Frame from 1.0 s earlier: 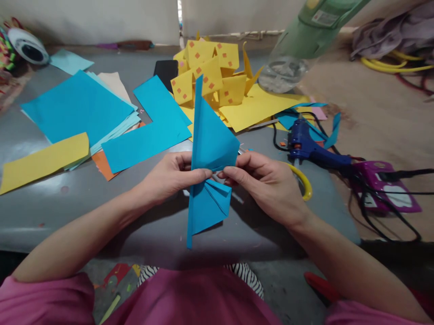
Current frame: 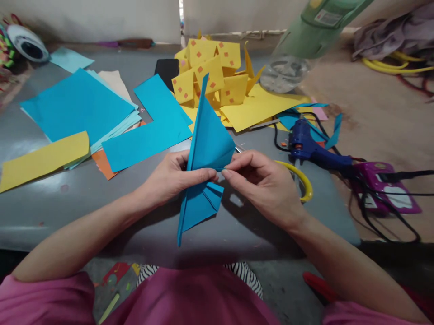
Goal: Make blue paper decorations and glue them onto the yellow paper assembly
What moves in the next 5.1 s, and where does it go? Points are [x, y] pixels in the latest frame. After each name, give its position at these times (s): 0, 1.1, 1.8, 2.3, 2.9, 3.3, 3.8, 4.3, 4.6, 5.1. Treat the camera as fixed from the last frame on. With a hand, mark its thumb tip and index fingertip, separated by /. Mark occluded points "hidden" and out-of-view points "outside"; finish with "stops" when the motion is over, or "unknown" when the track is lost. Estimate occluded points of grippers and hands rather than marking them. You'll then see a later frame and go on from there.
folded blue paper piece: [205, 164] [206, 165] [202, 157] [209, 167] [210, 173] [209, 176] [208, 173] stops
left hand: [222, 171]/[216, 167] [220, 171]/[218, 166] [217, 161]/[211, 154] [224, 176]/[221, 167] [221, 180]/[218, 184] [222, 187]/[218, 191] [223, 181]/[216, 188] [211, 170]/[204, 173] [216, 174]/[216, 175] [212, 166]/[193, 173]
right hand: [221, 169]/[226, 173] [222, 166]/[229, 167] [221, 173]/[224, 175] [226, 162]/[228, 166] [221, 185]/[227, 193] [220, 193]/[222, 196] [211, 186]/[214, 192] [216, 178]/[228, 188] [213, 183]/[222, 189] [215, 178]/[226, 187]

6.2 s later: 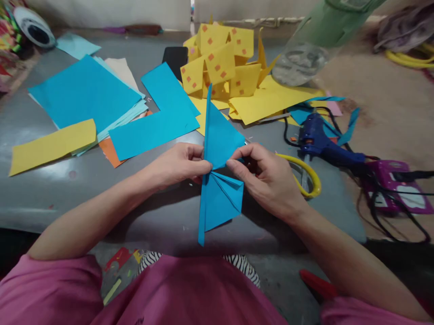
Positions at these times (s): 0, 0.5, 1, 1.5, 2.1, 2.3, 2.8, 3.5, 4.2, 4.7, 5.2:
folded blue paper piece: [217, 168] [219, 164] [219, 162] [220, 160] [220, 161] [219, 162] [218, 162] [214, 162] [213, 162] [215, 168] [204, 142]
left hand: [216, 171]/[215, 171] [223, 173]/[221, 167] [222, 172]/[224, 167] [226, 169]/[225, 168] [224, 167]/[221, 168] [228, 171]/[225, 166] [230, 167]/[224, 167] [225, 157]/[220, 160] [227, 169]/[223, 168] [227, 177]/[222, 176] [199, 115]/[210, 128]
right hand: [226, 160]/[231, 164] [226, 160]/[231, 163] [227, 158]/[233, 162] [228, 158]/[233, 162] [230, 159]/[246, 151] [229, 161]/[246, 152] [227, 162]/[243, 154] [227, 155]/[235, 163] [229, 158]/[229, 176] [240, 150]/[244, 167] [247, 140]/[232, 149]

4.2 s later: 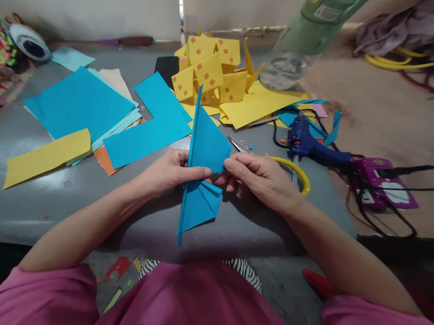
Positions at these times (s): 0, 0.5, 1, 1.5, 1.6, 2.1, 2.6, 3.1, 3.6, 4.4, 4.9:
folded blue paper piece: [204, 166] [206, 172] [194, 148] [206, 150] [204, 148] [203, 165] [205, 167] [210, 171] [219, 179] [214, 178] [213, 178]
left hand: [217, 173]/[214, 172] [218, 180]/[213, 180] [187, 122]/[200, 134] [202, 137]/[193, 150] [201, 134]/[191, 147] [210, 156]/[200, 152] [207, 158]/[200, 150] [191, 193]/[201, 190] [203, 208]/[215, 195] [204, 220]/[212, 200] [207, 215]/[209, 186]
right hand: [218, 163]/[220, 179] [227, 154]/[233, 170] [233, 145]/[222, 153] [213, 163]/[219, 170] [220, 158]/[216, 159] [209, 191]/[194, 193] [208, 194]/[194, 192] [208, 202]/[204, 203] [223, 203]/[219, 187] [221, 205]/[218, 184] [214, 206]/[212, 184]

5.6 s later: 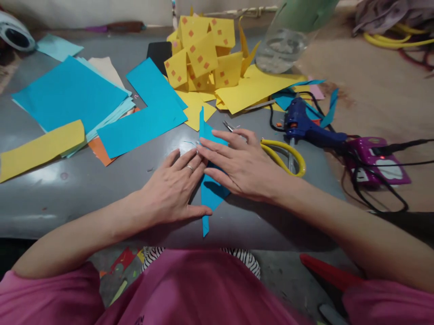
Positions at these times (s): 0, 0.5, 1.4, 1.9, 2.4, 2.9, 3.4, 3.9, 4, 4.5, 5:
folded blue paper piece: [212, 176] [215, 172] [212, 167] [213, 166] [213, 168] [212, 165] [211, 166] [211, 159] stops
left hand: [212, 211]/[207, 161] [212, 210]/[207, 159] [212, 212]/[213, 162] [212, 211]/[213, 165] [203, 202]/[209, 163] [206, 201]/[208, 170] [203, 195]/[203, 196] [207, 185]/[198, 190] [205, 184]/[197, 189] [207, 190]/[198, 192] [202, 181]/[193, 186]
right hand: [205, 169]/[197, 149] [194, 133]/[192, 119] [217, 188]/[217, 167] [219, 189]/[224, 167] [208, 224]/[203, 218] [209, 198]/[205, 196] [232, 192]/[231, 189] [224, 191]/[229, 190] [223, 191]/[227, 188] [223, 188]/[228, 188] [221, 188]/[229, 186]

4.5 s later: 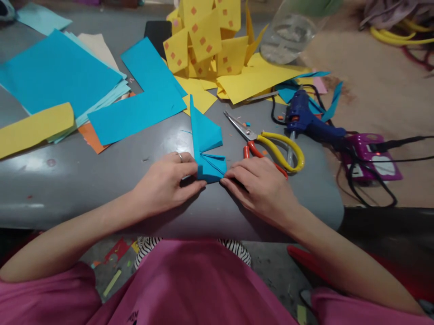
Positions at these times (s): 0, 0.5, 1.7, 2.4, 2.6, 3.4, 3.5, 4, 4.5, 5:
folded blue paper piece: [207, 149] [207, 150] [219, 148] [219, 147] [218, 147] [219, 148] [218, 146] [210, 145] [214, 148] [238, 139]
left hand: [204, 180]/[196, 183] [200, 171]/[190, 177] [199, 175]/[206, 173] [203, 173]/[206, 170] [201, 175]/[206, 170] [203, 170]/[203, 169] [201, 171]/[205, 169] [208, 221]/[207, 171] [196, 179]/[203, 169] [233, 118]/[219, 131]
right hand: [221, 179]/[226, 179] [219, 179]/[227, 178] [222, 183]/[220, 161] [222, 182]/[214, 170] [222, 183]/[213, 170] [225, 182]/[209, 173] [225, 182]/[210, 173] [210, 208]/[207, 176] [210, 179]/[210, 175] [247, 104]/[242, 118]

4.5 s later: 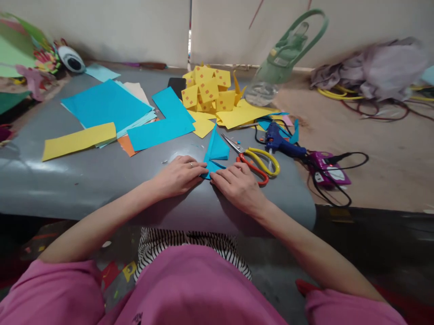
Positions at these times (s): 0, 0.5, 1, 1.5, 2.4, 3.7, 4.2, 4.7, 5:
folded blue paper piece: [216, 156] [231, 142] [228, 145] [224, 148] [237, 119] [199, 156] [196, 157] [196, 160] [198, 162]
left hand: [202, 178]/[207, 173] [228, 130]/[221, 138] [215, 128]/[217, 133] [219, 130]/[211, 141] [242, 89]/[223, 108] [212, 147]/[207, 147] [207, 147]/[205, 149] [208, 149]/[206, 152] [210, 152]/[205, 156]
right hand: [213, 178]/[212, 177] [233, 124]/[232, 132] [226, 125]/[229, 135] [222, 131]/[226, 141] [236, 110]/[239, 102] [219, 138]/[220, 149] [222, 129]/[221, 149] [214, 146]/[216, 155] [213, 144]/[221, 156]

